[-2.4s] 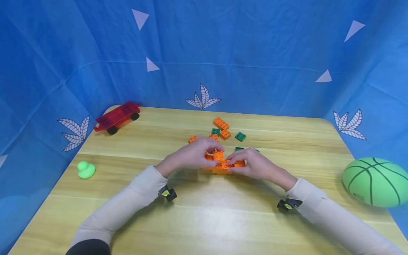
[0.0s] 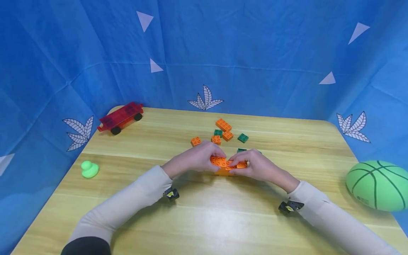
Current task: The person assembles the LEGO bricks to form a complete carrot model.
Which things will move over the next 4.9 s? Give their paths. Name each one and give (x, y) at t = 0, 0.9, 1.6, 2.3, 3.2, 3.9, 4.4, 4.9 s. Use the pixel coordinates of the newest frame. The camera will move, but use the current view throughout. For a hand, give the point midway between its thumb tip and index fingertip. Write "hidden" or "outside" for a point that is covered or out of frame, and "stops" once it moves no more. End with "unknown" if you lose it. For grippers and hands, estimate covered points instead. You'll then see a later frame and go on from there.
small orange LEGO brick: (228, 136) (228, 136) (227, 136) (228, 136) (234, 148) (233, 159) (232, 163) (231, 162)
right hand: (229, 171) (230, 167) (229, 134) (228, 136) (234, 149) (233, 161) (231, 165) (231, 166)

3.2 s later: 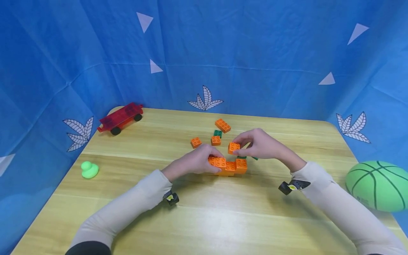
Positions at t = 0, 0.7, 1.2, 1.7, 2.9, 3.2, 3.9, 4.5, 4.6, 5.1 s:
small orange LEGO brick: (234, 148) (232, 160) (231, 163) (231, 163) (231, 162) hidden hidden hidden hidden hidden
left hand: (225, 166) (224, 167) (224, 168) (224, 169) (224, 168) (224, 167) (199, 139) (201, 143) (201, 145) (205, 140)
right hand: (234, 150) (232, 162) (231, 166) (230, 166) (229, 165) (229, 166) (227, 167) stops

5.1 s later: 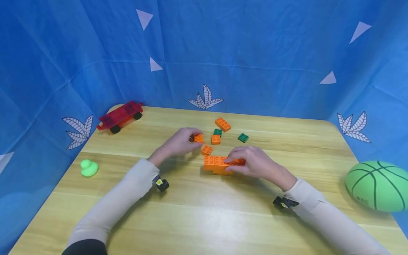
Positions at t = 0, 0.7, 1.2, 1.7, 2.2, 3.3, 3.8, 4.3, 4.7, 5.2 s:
small orange LEGO brick: (199, 138) (211, 153) (214, 156) stops
left hand: (204, 139) (218, 155) (219, 158) (220, 160) (220, 161) stops
right hand: (226, 167) (226, 167) (226, 168) (227, 168) (227, 167) (227, 168) (227, 168) (227, 168) (228, 149) (217, 140)

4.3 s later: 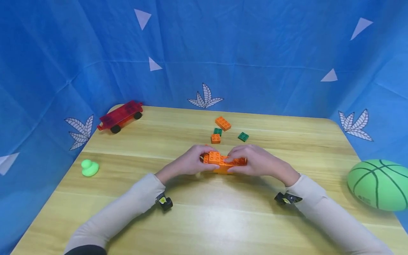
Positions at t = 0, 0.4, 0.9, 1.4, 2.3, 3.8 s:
small orange LEGO brick: (215, 138) (215, 138) (215, 139) (219, 139) (228, 156) (225, 157)
right hand: (227, 168) (228, 148) (216, 139) (219, 141) (226, 158) (223, 160)

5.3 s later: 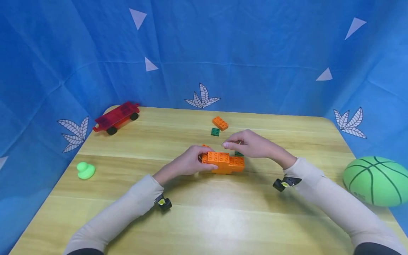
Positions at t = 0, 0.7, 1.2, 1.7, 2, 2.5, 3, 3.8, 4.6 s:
small orange LEGO brick: (205, 145) (210, 145) (213, 145) (225, 138) (234, 143) (236, 157) stops
right hand: (224, 148) (205, 149) (212, 148) (225, 139) (232, 146) (235, 158) stops

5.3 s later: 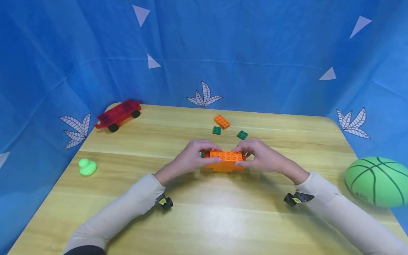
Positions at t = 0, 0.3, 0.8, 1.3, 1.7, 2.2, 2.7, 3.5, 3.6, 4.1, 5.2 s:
small orange LEGO brick: (219, 120) (219, 120) (219, 120) (216, 123) (212, 120) (217, 144) (220, 151) stops
left hand: (223, 156) (221, 145) (220, 120) (219, 123) (216, 122) (221, 145) (224, 153) (224, 154) (225, 155) stops
right hand: (233, 159) (227, 160) (227, 162) (225, 161) (225, 156) (226, 160) (231, 162) (232, 163) (232, 163) (232, 163) (229, 155)

